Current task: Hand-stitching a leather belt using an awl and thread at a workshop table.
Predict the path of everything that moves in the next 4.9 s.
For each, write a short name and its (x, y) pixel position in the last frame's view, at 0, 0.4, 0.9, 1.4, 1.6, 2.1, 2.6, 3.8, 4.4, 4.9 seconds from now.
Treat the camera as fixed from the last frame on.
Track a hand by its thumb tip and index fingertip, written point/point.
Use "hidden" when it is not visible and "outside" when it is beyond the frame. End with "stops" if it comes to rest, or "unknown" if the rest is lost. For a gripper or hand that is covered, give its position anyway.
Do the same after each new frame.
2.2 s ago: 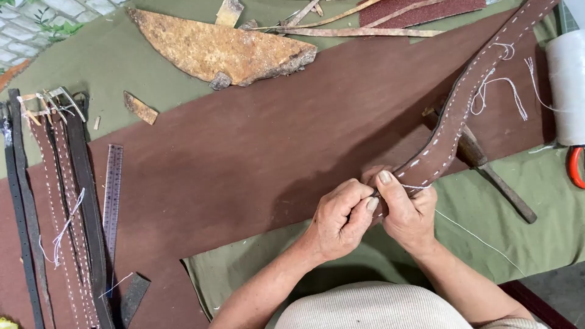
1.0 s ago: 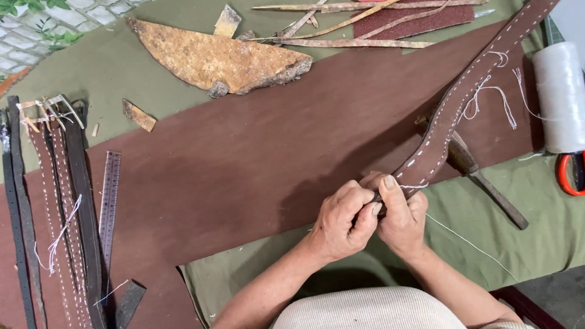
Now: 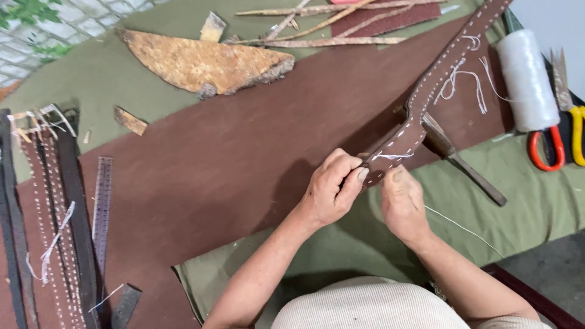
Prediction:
brown leather belt with white stitching: (428, 90) (424, 96) (424, 93) (421, 96) (417, 98) (413, 99) (411, 101) (410, 108) (418, 106) (420, 95)
long white stitching thread: (457, 225) (395, 188) (416, 203) (435, 219) (433, 219) (421, 209) (431, 213) (373, 171) (366, 184) (383, 130)
left hand: (361, 171)/(362, 170) (361, 174)/(360, 174) (367, 170)/(362, 163) (370, 177)/(370, 176) (371, 176)/(369, 175) (368, 174)/(369, 175) (369, 178)/(371, 176) (342, 171)/(340, 180) (354, 174)/(349, 182) (328, 162)/(325, 170)
right hand: (392, 176)/(383, 196) (394, 165)/(398, 147) (404, 160)/(399, 168) (397, 165)/(399, 174) (385, 163)/(386, 171) (394, 181)/(393, 184) (400, 174)/(398, 178) (387, 186)/(384, 187) (375, 193)/(375, 201) (438, 171)/(429, 156)

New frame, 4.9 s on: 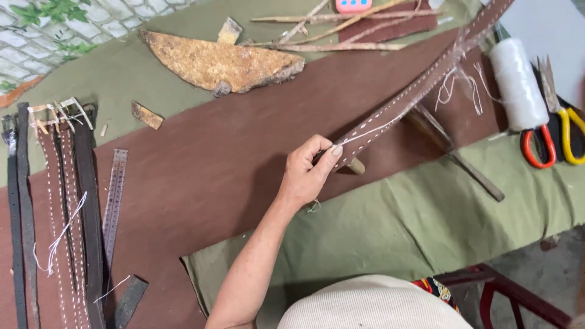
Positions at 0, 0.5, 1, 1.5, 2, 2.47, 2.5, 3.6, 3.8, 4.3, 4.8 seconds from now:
brown leather belt with white stitching: (425, 84) (431, 69) (428, 72) (434, 74) (430, 70) (433, 72) (433, 72) (425, 73) (426, 79) (430, 91) (438, 95)
wooden-handled awl: (354, 164) (347, 172) (359, 181) (366, 183) (360, 182) (361, 201) (361, 200) (363, 164) (361, 166) (366, 166) (379, 168)
long white stitching thread: (388, 124) (373, 82) (389, 84) (394, 81) (388, 79) (389, 80) (389, 81) (386, 73) (383, 76) (377, 88) (372, 91)
left hand: (339, 148)/(336, 157) (330, 139)/(329, 149) (334, 145)/(338, 157) (325, 147)/(336, 162) (320, 147)/(339, 153) (321, 147)/(337, 151) (322, 147)/(338, 151) (319, 150)/(319, 163) (324, 151)/(331, 163) (327, 159)/(337, 143) (322, 155)/(331, 136)
right hand: (443, 155)/(434, 141) (346, 172)/(342, 184) (350, 190)/(359, 180) (357, 193)/(366, 179) (356, 193)/(366, 176) (365, 204)/(363, 201) (364, 204)/(364, 202) (334, 171)/(339, 161) (334, 172)/(341, 165) (351, 175)/(351, 174) (351, 174)/(350, 166)

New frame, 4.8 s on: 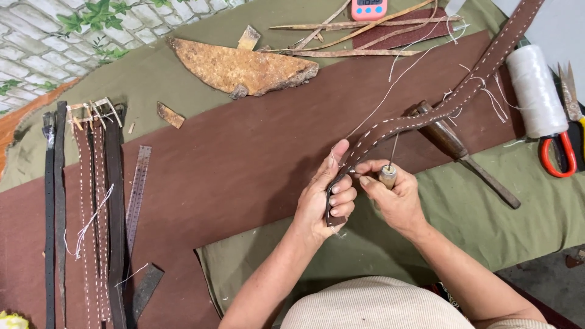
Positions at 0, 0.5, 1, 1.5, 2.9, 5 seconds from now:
brown leather belt with white stitching: (450, 104) (451, 108) (454, 102) (458, 104) (457, 96) (459, 95)
wooden-handled awl: (388, 175) (391, 181) (381, 176) (395, 181) (397, 163) hidden
long white stitching thread: (384, 99) (383, 100) (387, 95) (393, 93) (395, 81) (469, 167)
left hand: (333, 160)/(343, 142) (334, 161)/(341, 142) (335, 160)/(343, 143) (335, 159)/(341, 141) (332, 154)/(339, 138) (330, 163)/(328, 172)
right hand: (361, 179)/(360, 171) (360, 181)/(363, 179) (351, 177)/(359, 168) (362, 178)/(365, 179) (364, 170)/(369, 172) (552, 145)/(549, 123)

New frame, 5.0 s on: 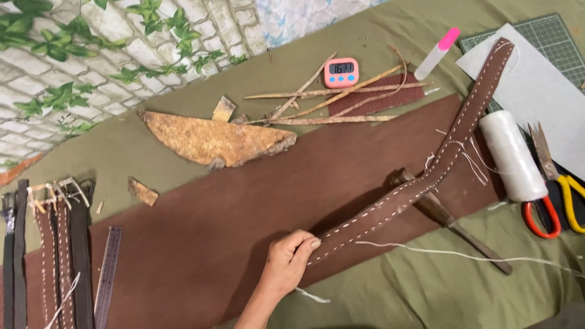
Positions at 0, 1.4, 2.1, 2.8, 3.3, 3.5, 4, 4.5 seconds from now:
brown leather belt with white stitching: (437, 170) (426, 193) (421, 196) (422, 199) (424, 203) (425, 187) (415, 174) (427, 182)
wooden-handled awl: hidden (385, 295) (370, 301) (359, 297) (359, 298) (346, 284) hidden hidden
long white stitching thread: (457, 254) (456, 273) stops
left hand: (314, 241)/(312, 250) (315, 269)/(323, 271) (317, 263)/(322, 269) (320, 272)/(326, 275) (321, 278)/(327, 274) (322, 268)/(320, 260) (315, 252)/(321, 241) (317, 252)/(322, 244)
right hand: (536, 233)/(530, 210) (391, 308)/(376, 275) (373, 314)/(360, 289) (362, 311)/(352, 283) (359, 312)/(349, 283) (344, 293)/(336, 273) (331, 240)/(332, 236) (331, 225)/(337, 245)

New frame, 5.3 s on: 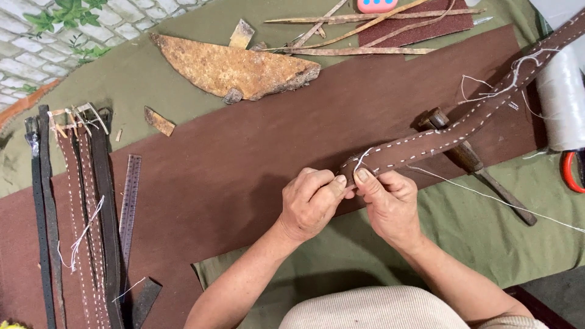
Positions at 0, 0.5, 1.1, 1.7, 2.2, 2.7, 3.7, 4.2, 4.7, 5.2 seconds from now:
brown leather belt with white stitching: (475, 119) (485, 112) (477, 112) (468, 112) (461, 107) (471, 110) (438, 131) (492, 80) (480, 89) (476, 90)
long white stitching thread: (484, 196) (484, 196) (484, 196) (484, 196) (484, 196) (484, 196) (464, 192) (476, 182) (480, 187) (487, 192)
left hand: (343, 182)/(343, 179) (353, 174)/(356, 178) (344, 178)/(345, 181) (343, 170)/(345, 171) (342, 173)/(343, 174) (350, 167)/(348, 166) (350, 151)/(346, 146) (351, 148)/(346, 143) (349, 144)/(338, 146) (351, 145)/(341, 142)
right hand: (355, 171)/(355, 189) (371, 164)/(362, 189) (362, 170)/(355, 194) (356, 150)/(350, 186) (358, 160)/(350, 179) (368, 155)/(360, 189) (365, 117)/(368, 127) (345, 122)/(356, 119) (342, 134)/(354, 130) (371, 134)/(376, 143)

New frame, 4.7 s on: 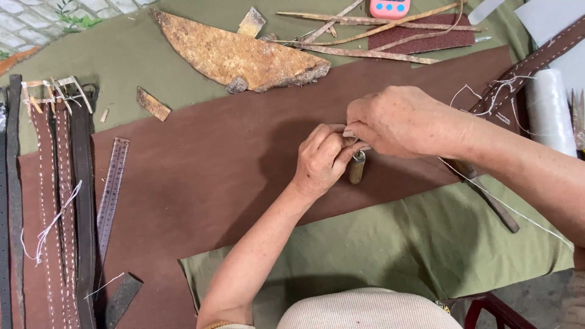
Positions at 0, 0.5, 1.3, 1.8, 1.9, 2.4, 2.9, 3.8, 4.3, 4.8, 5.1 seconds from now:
brown leather belt with white stitching: (498, 96) (496, 97) (443, 125) (464, 113) (450, 114) (470, 106) (470, 118) (459, 120) (386, 49) (418, 47) (423, 48)
wooden-handled awl: (356, 166) (356, 166) (356, 166) (356, 166) (356, 166) (363, 180) (369, 196) (370, 184) (359, 230) (394, 181) (401, 177)
long white stitching thread: (484, 191) (491, 196) (479, 188) (458, 190) (453, 190) (456, 187) (460, 192) (461, 193) (446, 187) (459, 192) (461, 192)
left hand: (361, 142)/(350, 143) (364, 142)/(355, 138) (366, 143)/(364, 137) (341, 138)/(340, 137) (344, 135)/(337, 136) (339, 143)/(334, 148) (343, 149)/(339, 155) (341, 157)/(337, 160) (298, 139)/(295, 146) (352, 181)/(350, 179) (361, 187)/(360, 183)
right hand: (354, 131)/(365, 128) (386, 133)/(388, 142) (346, 116)/(356, 114) (346, 101)/(343, 106) (381, 151)/(381, 151) (366, 177)/(351, 188) (372, 187)/(357, 198) (361, 191)/(371, 177) (356, 239)/(348, 224) (366, 181)/(367, 176) (371, 184)/(373, 185)

